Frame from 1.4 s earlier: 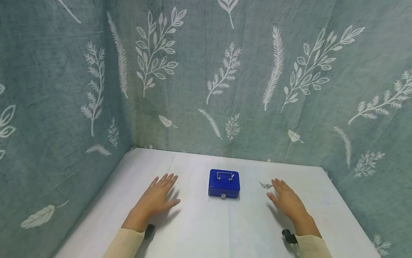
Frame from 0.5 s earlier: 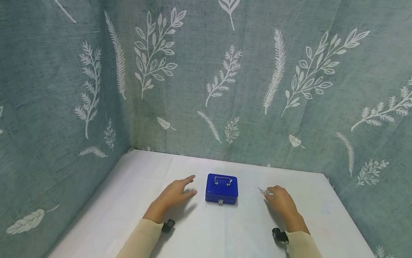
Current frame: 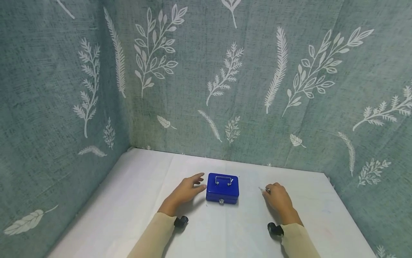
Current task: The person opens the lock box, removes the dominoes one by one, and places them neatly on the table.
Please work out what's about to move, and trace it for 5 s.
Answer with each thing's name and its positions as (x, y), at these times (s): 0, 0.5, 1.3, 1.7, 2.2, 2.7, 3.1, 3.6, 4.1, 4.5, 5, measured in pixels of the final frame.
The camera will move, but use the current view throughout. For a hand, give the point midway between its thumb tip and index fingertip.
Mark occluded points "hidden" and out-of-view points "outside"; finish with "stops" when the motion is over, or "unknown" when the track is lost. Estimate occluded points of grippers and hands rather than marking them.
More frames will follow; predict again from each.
small silver keys on a ring: (265, 191) (265, 191) (261, 194) (254, 194) (254, 194) (254, 193) (246, 198) (236, 206) (227, 209) stops
right hand: (259, 191) (260, 192) (256, 196) (250, 194) (250, 196) (247, 195) (241, 201) (232, 209) (225, 212) (223, 212) (220, 213)

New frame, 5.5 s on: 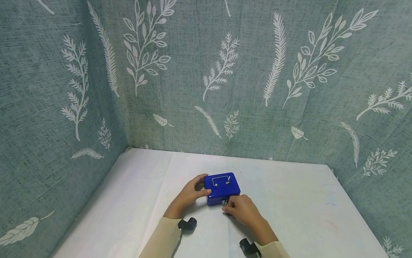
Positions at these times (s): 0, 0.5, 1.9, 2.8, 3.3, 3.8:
small silver keys on a ring: (225, 205) (226, 205) (223, 215) (229, 228) stops
right hand: (221, 210) (220, 208) (224, 207) (232, 200) (232, 185) (229, 186)

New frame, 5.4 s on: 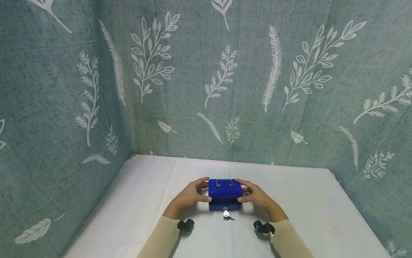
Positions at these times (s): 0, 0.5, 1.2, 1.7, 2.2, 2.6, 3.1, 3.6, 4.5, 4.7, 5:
left hand: (206, 187) (208, 187) (207, 183) (210, 188) (211, 189) (211, 190) (210, 192) (209, 196) (210, 200) stops
right hand: (231, 188) (234, 189) (235, 188) (234, 184) (235, 184) (234, 185) (236, 186) (233, 185) (220, 192) stops

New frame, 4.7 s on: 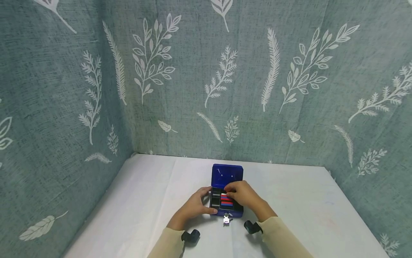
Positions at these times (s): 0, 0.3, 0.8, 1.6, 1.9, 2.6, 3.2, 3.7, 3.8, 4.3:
white domino: (225, 194) (226, 194) (225, 194) (226, 193) (227, 191) (233, 188) (240, 190) (245, 191) (247, 191) (251, 195)
right hand: (220, 192) (220, 193) (219, 194) (220, 190) (221, 188) (226, 183) (234, 185) (240, 187) (242, 187) (245, 190)

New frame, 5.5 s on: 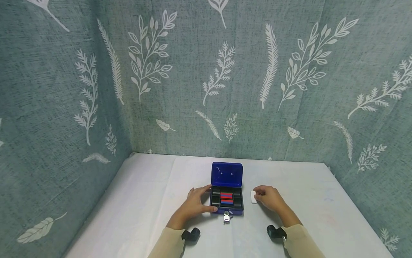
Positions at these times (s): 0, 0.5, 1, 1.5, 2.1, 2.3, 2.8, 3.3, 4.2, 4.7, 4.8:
right hand: (248, 193) (248, 194) (249, 192) (240, 186) (229, 186) (227, 186) (221, 188) stops

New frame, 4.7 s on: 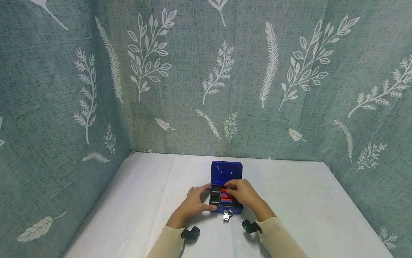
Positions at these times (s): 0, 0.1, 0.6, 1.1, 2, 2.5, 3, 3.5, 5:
red domino: (225, 191) (225, 191) (228, 188) (230, 188) (241, 188) (249, 189) (254, 191) (258, 193) (259, 197)
right hand: (220, 188) (220, 188) (223, 185) (225, 183) (236, 184) (245, 186) (249, 188) (253, 189) (254, 193)

